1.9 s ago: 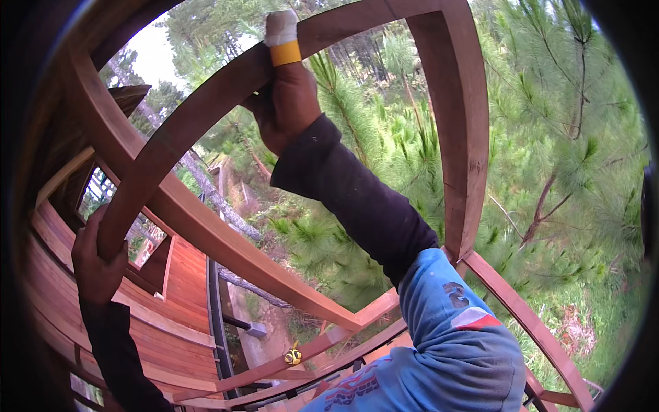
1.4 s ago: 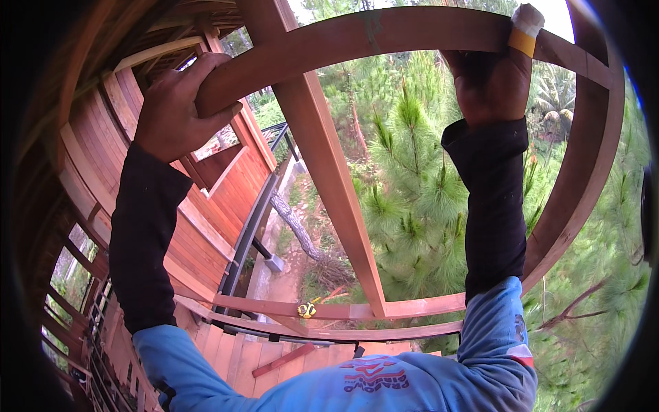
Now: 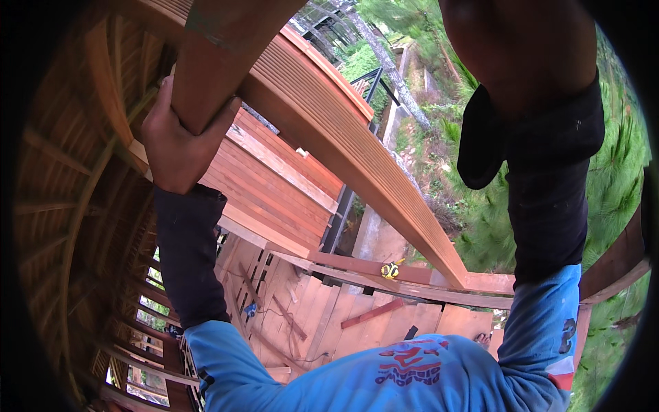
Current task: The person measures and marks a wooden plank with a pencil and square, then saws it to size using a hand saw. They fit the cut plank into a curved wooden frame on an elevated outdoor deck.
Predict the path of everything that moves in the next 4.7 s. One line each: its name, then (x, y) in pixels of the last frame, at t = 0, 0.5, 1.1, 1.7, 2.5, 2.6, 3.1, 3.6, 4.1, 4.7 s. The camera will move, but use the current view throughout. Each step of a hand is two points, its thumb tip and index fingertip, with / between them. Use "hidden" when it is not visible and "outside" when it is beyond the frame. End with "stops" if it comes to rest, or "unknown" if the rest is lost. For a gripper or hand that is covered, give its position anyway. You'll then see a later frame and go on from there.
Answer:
reddish-brown wooden plank: (232, 36) (240, 18) (96, 23) hidden hidden hidden (56, 118) hidden hidden hidden
green carpenter pencil: hidden hidden (429, 72) (374, 33) (335, 36) (337, 37) (355, 4) hidden hidden hidden
left hand: (233, 100)/(203, 74) (230, 99)/(201, 79) (202, 109)/(173, 80) (193, 132)/(168, 105) (189, 143)/(173, 117) (191, 143)/(170, 114) (166, 141)/(146, 121) (228, 127)/(209, 101) (199, 127)/(181, 99) (205, 118)/(189, 89)

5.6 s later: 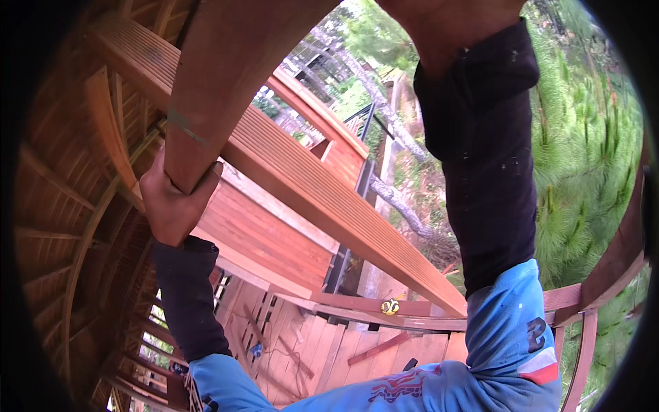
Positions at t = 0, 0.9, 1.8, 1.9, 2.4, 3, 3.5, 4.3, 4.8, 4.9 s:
reddish-brown wooden plank: (242, 46) (230, 60) (59, 143) (58, 161) (65, 165) (87, 155) (86, 147) (85, 145) (84, 130) (97, 124)
green carpenter pencil: hidden hidden (292, 96) (288, 98) (274, 104) (288, 108) (274, 100) (267, 101) hidden hidden
left hand: (211, 176)/(190, 149) (221, 172)/(207, 159) (201, 188)/(187, 167) (200, 191)/(185, 170) (198, 193)/(173, 166) (207, 188)/(187, 161) (210, 187)/(185, 157) (209, 187)/(190, 162) (201, 183)/(183, 160) (201, 179)/(175, 150)

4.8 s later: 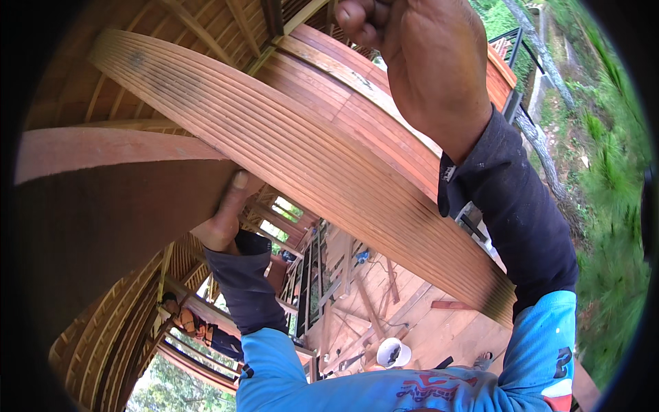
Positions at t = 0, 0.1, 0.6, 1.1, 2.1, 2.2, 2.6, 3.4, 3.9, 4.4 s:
reddish-brown wooden plank: (98, 206) (109, 185) (226, 164) (374, 385) (440, 385) (435, 381) (399, 369) (379, 352) (384, 367) (393, 376)
green carpenter pencil: hidden hidden hidden outside (554, 373) hidden hidden hidden hidden (471, 259)
yellow tape measure: (482, 282) (482, 282) (482, 282) (482, 282) (482, 282) (482, 282) (482, 282) (482, 282) (505, 272) (477, 270)
left hand: (241, 177)/(217, 155) (241, 172)/(204, 148) (265, 173)/(213, 152) (356, 330)/(377, 278) (411, 388)/(424, 373) (410, 387)/(420, 373) (380, 379)/(385, 368) (352, 375)/(349, 369) (373, 388)/(368, 391) (390, 393)/(390, 400)

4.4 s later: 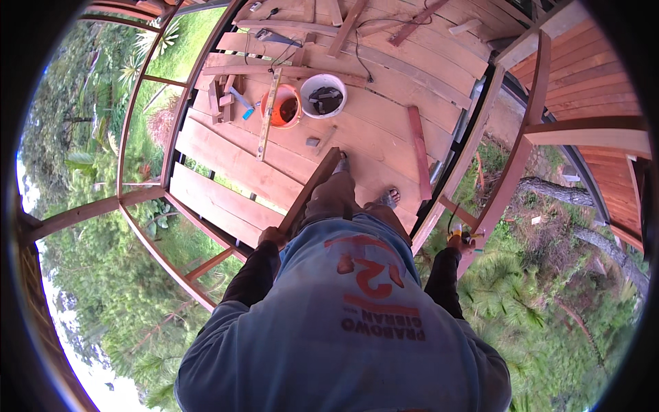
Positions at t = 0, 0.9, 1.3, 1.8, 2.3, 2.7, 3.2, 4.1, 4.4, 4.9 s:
reddish-brown wooden plank: (302, 202) (279, 190) (312, 203) (349, 204) (354, 206) (341, 207) (327, 190) (314, 191) (312, 196) (310, 197)
green carpenter pencil: (477, 236) (351, 95) (337, 84) (347, 79) (344, 105) (341, 118) (329, 132) (330, 150) (329, 153) (332, 162)
yellow tape measure: (463, 238) (347, 115) (336, 105) (332, 100) stops
short thin wood strip: (326, 140) (326, 140) (326, 140) (326, 140) (326, 140) (326, 140) (326, 140) (321, 156) (320, 157) (322, 161)
left hand: (285, 236)/(279, 235) (292, 226)/(285, 232) (330, 220)/(335, 231) (369, 211)/(376, 218) (369, 206)/(380, 212) (345, 211)/(350, 209) (330, 196)/(332, 197) (317, 191)/(322, 191) (317, 196)/(319, 198) (318, 203)/(306, 208)
right hand: (459, 230)/(474, 239) (331, 107)/(348, 100) (317, 99)/(332, 94) (348, 94)/(347, 85) (354, 105)/(349, 110) (350, 118)/(347, 122) (340, 140)/(331, 133) (341, 156)/(331, 153) (341, 158)/(330, 156) (342, 166)/(332, 163)

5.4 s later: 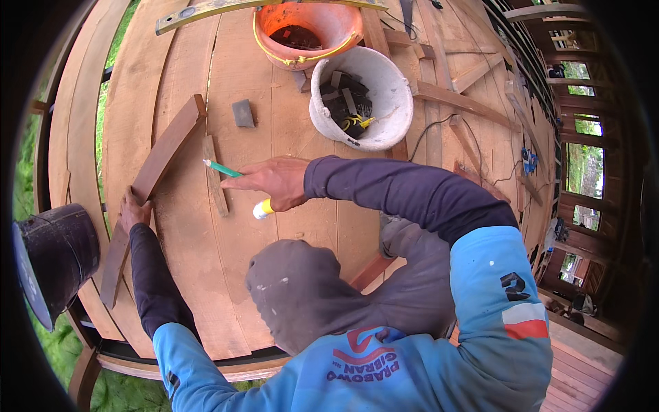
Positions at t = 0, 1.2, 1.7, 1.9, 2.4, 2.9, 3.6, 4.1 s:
reddish-brown wooden plank: (142, 187) (204, 158) stops
green carpenter pencil: (223, 170) (435, 103) (440, 80) (437, 77) (408, 42) (357, 20) (356, 26) (357, 30)
white plastic bucket: (360, 99) (345, 102) (370, 95) (371, 89) (367, 92) stops
left hand: (147, 202)/(128, 184) (304, 93)/(291, 99) (331, 104)/(319, 94) (330, 83)/(316, 70) (258, 104)/(242, 106) (258, 42)/(247, 43) outside outside
right hand: (262, 208)/(226, 181) (425, 118)/(424, 111) (427, 97)/(427, 88) (424, 95)/(424, 86) (406, 52)/(400, 46) (352, 35)/(350, 26) stops

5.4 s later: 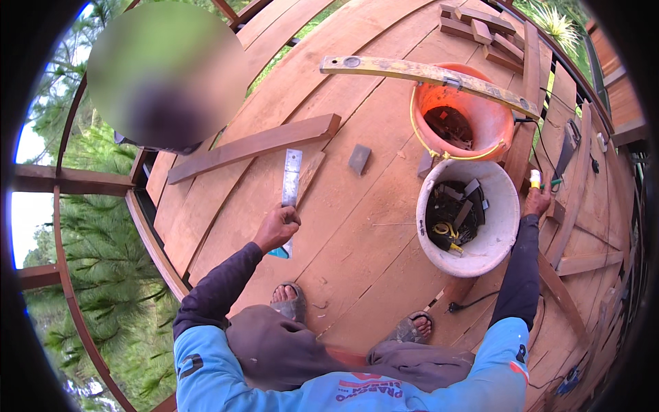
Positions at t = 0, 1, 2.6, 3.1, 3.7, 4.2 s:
reddish-brown wooden plank: (252, 146) (241, 147) (261, 199) (258, 197) (267, 205) (267, 211)
green carpenter pencil: (555, 182) (372, 212) (314, 251) (295, 238) (307, 250) (309, 256)
try square with blue handle: (289, 196) (316, 228) (316, 228) (317, 226) (333, 238) (335, 239)
left hand: (295, 225)/(296, 223) (255, 157)/(247, 136) (287, 198)/(280, 182) (280, 197)/(267, 180) (285, 195)/(276, 192) (283, 220)/(275, 198)
right hand: (537, 182)/(547, 172) (363, 250)/(363, 232) (325, 278)/(320, 264) (299, 267)/(297, 243) (315, 282)/(314, 266) (317, 287)/(315, 267)

